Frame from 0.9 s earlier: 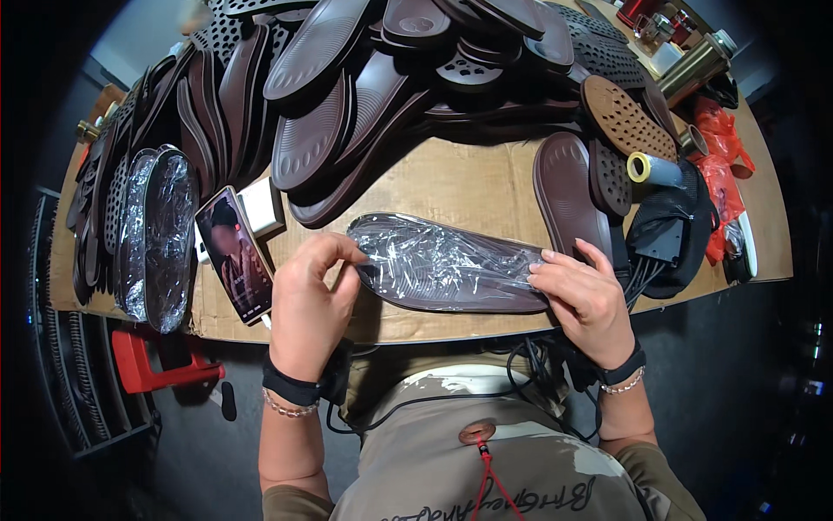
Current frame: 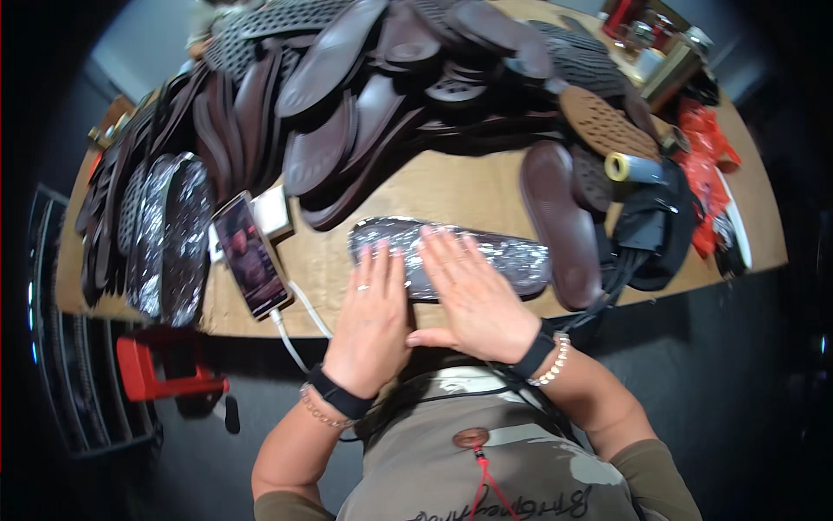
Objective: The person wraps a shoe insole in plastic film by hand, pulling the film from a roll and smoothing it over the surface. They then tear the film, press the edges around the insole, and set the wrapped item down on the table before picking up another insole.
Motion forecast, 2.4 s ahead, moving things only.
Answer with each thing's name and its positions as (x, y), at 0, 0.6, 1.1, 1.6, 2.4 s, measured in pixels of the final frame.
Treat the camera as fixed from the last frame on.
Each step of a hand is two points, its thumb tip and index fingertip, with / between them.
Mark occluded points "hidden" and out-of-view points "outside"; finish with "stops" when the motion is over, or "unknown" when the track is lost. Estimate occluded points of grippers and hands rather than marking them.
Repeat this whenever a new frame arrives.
brown insole wrapped in plastic film: (449, 260) (432, 261) (440, 250) (427, 260) (440, 224)
left hand: (405, 325)/(396, 256) (380, 314)/(373, 251) (482, 307)/(455, 228) (457, 312)/(423, 232) (459, 301)/(366, 242)
right hand: (410, 344)/(430, 244) (469, 323)/(507, 243) (471, 303)/(496, 245) (613, 320)/(621, 298) (476, 300)/(511, 227)

